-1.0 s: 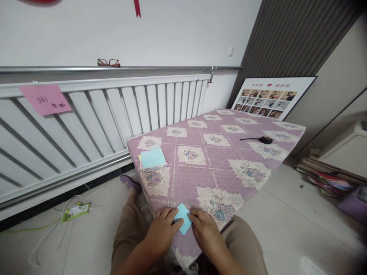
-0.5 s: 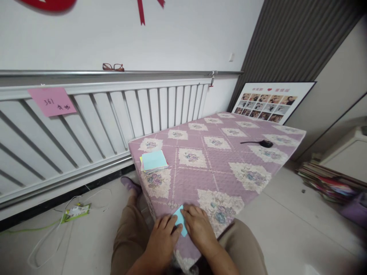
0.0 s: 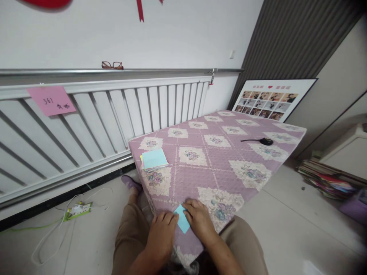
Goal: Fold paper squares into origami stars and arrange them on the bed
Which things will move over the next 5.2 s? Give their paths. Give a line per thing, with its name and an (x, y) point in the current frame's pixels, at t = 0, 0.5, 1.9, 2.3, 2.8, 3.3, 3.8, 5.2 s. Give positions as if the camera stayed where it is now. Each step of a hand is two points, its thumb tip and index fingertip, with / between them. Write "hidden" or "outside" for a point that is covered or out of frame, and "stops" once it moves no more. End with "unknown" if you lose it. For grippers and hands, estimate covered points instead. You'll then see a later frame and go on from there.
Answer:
left hand: (174, 225)/(179, 216) (177, 226)/(179, 218) (174, 211)/(174, 211) (172, 219)/(181, 216) (178, 214)/(180, 217) (177, 210)/(176, 212) (176, 212)/(176, 212) (178, 220)/(183, 215)
right hand: (187, 212)/(181, 206) (187, 233)/(184, 218) (190, 210)/(190, 212) (192, 213)/(187, 212) (193, 213)/(188, 212) (191, 214)/(188, 213) (184, 208)/(188, 210) (189, 228)/(184, 215)

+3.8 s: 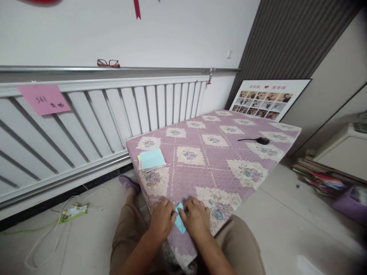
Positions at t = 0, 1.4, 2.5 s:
left hand: (174, 212)/(174, 212) (176, 220)/(181, 215) (175, 213)/(175, 218)
right hand: (181, 208)/(186, 210) (186, 228)/(182, 215) (188, 213)/(184, 213)

